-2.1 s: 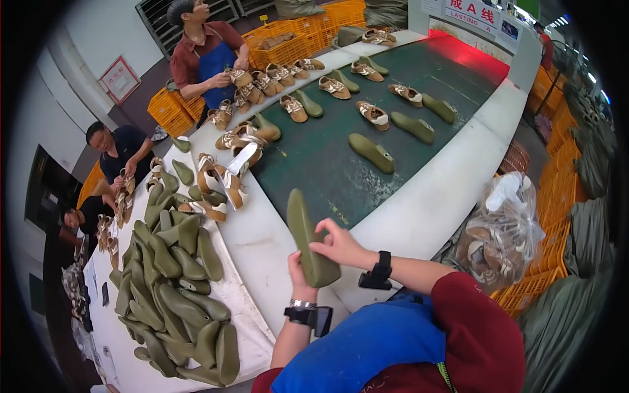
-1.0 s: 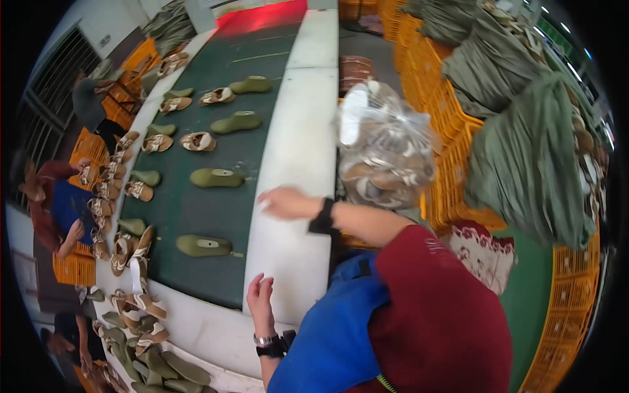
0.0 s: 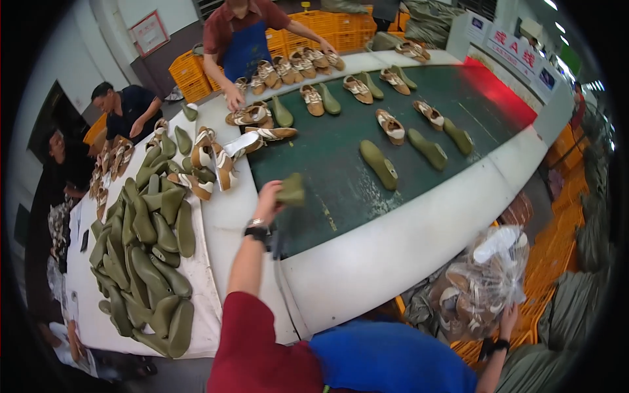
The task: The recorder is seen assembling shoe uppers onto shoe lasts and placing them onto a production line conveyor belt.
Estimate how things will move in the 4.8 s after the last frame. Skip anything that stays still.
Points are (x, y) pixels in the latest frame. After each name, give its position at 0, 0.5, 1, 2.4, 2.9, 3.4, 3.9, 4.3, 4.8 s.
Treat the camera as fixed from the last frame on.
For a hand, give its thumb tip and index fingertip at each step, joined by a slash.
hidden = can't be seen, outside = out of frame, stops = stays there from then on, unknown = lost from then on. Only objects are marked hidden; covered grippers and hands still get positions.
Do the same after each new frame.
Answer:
green shoe last: (290, 190) (217, 228) hidden (223, 232) stops
brown and white shoe upper: hidden hidden hidden (483, 300) (443, 238) (366, 233) (354, 236) (358, 236) (342, 209)
left hand: (281, 188)/(282, 183) (217, 238)/(214, 224) (462, 264)/(473, 255) (421, 306)/(434, 296) (448, 296)/(451, 272) (355, 258)/(354, 241) (330, 239)/(329, 223) (343, 255)/(356, 252) (329, 224)/(329, 205)
right hand: (508, 307)/(514, 300) (500, 289)/(505, 288) (509, 284)/(507, 286) (490, 323)/(490, 323) (444, 302)/(453, 292) (381, 268)/(377, 250) (371, 265)/(353, 256) (384, 243)/(387, 221) (351, 241)/(347, 230)

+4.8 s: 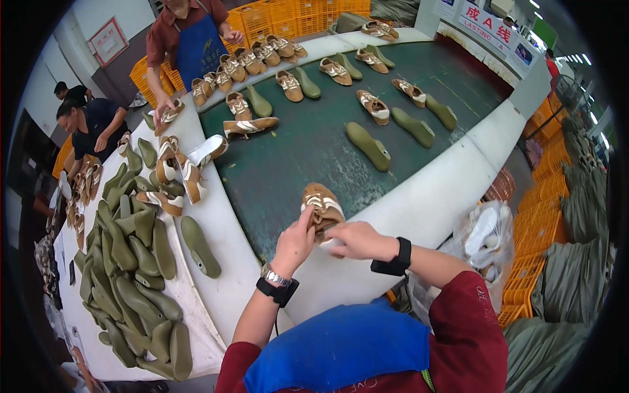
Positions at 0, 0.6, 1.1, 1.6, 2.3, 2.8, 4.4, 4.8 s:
green shoe last: (200, 247) (199, 243) (299, 171) (313, 175) (305, 171) (225, 164) (187, 179) (187, 179)
green shoe last: (368, 145) (359, 134) (383, 142) stops
brown and white shoe upper: (322, 209) (334, 118) stops
green shoe last: hidden hidden hidden hidden (141, 257) (141, 257) (149, 252) (250, 271)
clear plastic bag of shoe uppers: (477, 251) (477, 251) (477, 251) (463, 273) (467, 277) (470, 262) stops
left hand: (311, 230)/(309, 210) (209, 262)/(192, 248) (315, 190)/(308, 176) (323, 226)/(323, 209) (330, 186)/(331, 184) (224, 175)/(220, 168) (165, 262)/(166, 258) (225, 278)/(236, 275)
right hand: (335, 246)/(331, 234) (361, 146)/(354, 136) (440, 193)/(438, 181) (468, 289)/(470, 284) (484, 304)/(485, 298) (437, 223)/(435, 215) (292, 262)/(286, 257) (286, 255)/(272, 237)

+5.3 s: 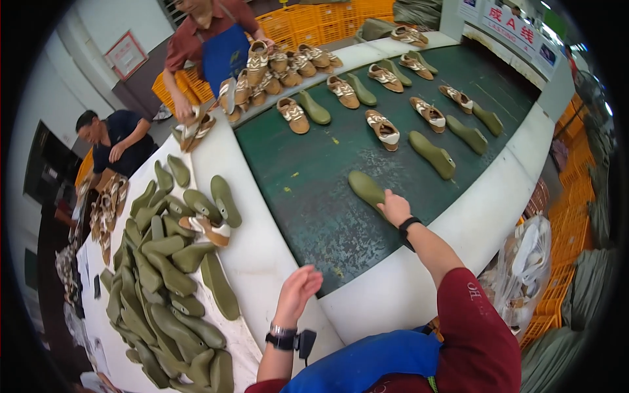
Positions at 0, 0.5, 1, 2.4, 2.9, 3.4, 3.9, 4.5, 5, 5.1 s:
green shoe last: (369, 191) (391, 178) stops
brown and white shoe upper: hidden hidden (501, 307) (466, 312) (455, 299) (435, 300) (425, 300) (380, 246) (355, 157) (350, 158)
green shoe last: (220, 285) (220, 285) (220, 285) (220, 285) (220, 285) (220, 285) (220, 285) (220, 285) (219, 271) (217, 279)
left hand: (304, 273)/(312, 267) (325, 308)/(326, 300) (426, 320)/(428, 313) (453, 315)/(448, 312) (442, 304)/(439, 296) (425, 298)/(428, 280) (410, 316)/(419, 315) (360, 283)/(351, 257) (239, 298)/(216, 286) (234, 297)/(210, 290)
right hand: (380, 205)/(387, 196) (434, 209)/(431, 191) (497, 309)/(499, 302) (467, 325)/(477, 311) (463, 310)/(458, 296) (450, 306)/(442, 310) (452, 286)/(462, 269) (397, 278)/(394, 265) (366, 180)/(360, 167) (365, 192)/(358, 180)

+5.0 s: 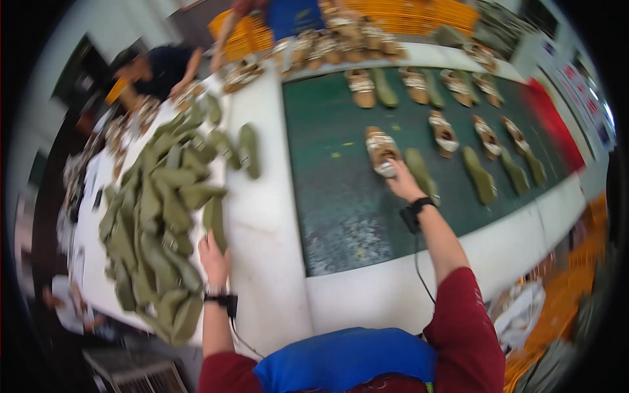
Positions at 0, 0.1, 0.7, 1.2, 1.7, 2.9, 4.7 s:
green shoe last: (214, 222) (211, 229) (276, 262) (280, 287) (273, 191) (343, 199) hidden
left hand: (225, 253)/(208, 235) (221, 251)/(200, 238) (252, 282)/(259, 266) (254, 300)/(261, 289) (193, 331)/(174, 319) (200, 325)/(178, 311) unknown
right hand: (386, 178)/(384, 163) (381, 190)/(378, 175) (359, 268)/(355, 256) (299, 282)/(303, 263) (286, 200)/(302, 199) (351, 221)/(347, 214) unknown

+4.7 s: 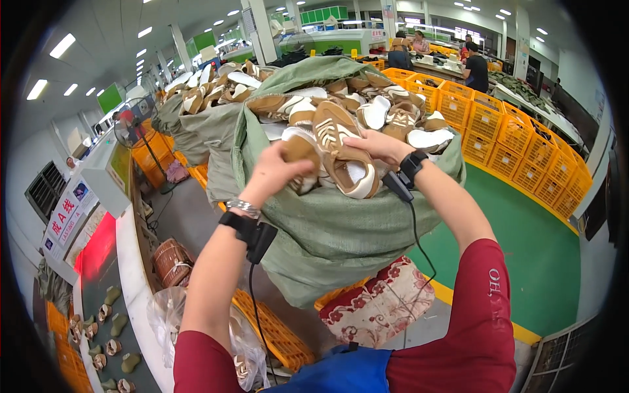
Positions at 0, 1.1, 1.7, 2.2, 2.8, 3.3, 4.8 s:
brown and white shoe upper: (342, 147) (384, 154) (376, 146) (170, 256) outside outside hidden
brown and white shoe upper: (300, 157) (322, 135) (319, 140) (123, 247) outside hidden hidden
bunch of brown shoe uppers with white soles: hidden (360, 142) hidden hidden outside outside outside
left hand: (309, 159)/(292, 144) (309, 99)/(304, 98) (316, 114)/(324, 113) (37, 231)/(49, 202) outside unknown
right hand: (350, 132)/(342, 135) (391, 154)/(388, 149) (380, 148)/(377, 134) (156, 151)/(151, 125) outside outside unknown

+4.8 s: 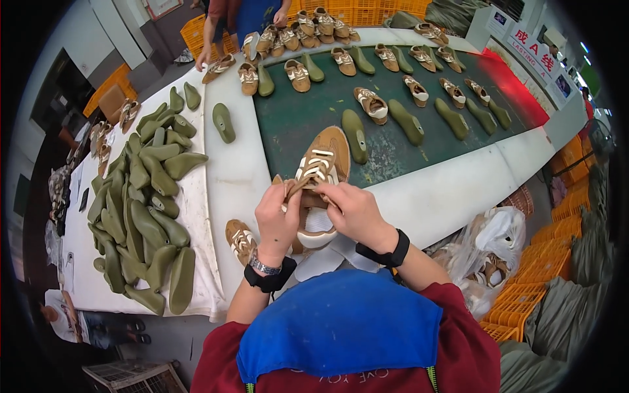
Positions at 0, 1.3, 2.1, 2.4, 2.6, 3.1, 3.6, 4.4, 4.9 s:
green shoe last: (182, 280) (182, 280) (182, 280) (182, 280) (182, 280) (182, 280) (183, 272) (309, 141) (296, 150)
brown and white shoe upper: (320, 179) (307, 175) (310, 162) (296, 169) (315, 153) (339, 118) stops
left hand: (300, 195)/(295, 186) (287, 187)/(280, 165) (284, 177)/(266, 160) (289, 177)/(276, 160) (291, 186)/(278, 163) (236, 190)/(229, 181) (192, 296)/(177, 289) (263, 178)/(254, 152) (248, 263)/(229, 247)
right hand: (332, 205)/(320, 187) (320, 234)/(320, 215) (310, 205)/(312, 202) (310, 209)/(312, 199) (329, 172)/(328, 166) (357, 162)/(354, 153) (418, 202)/(416, 201) (334, 142)/(327, 148) (299, 176)/(295, 163)

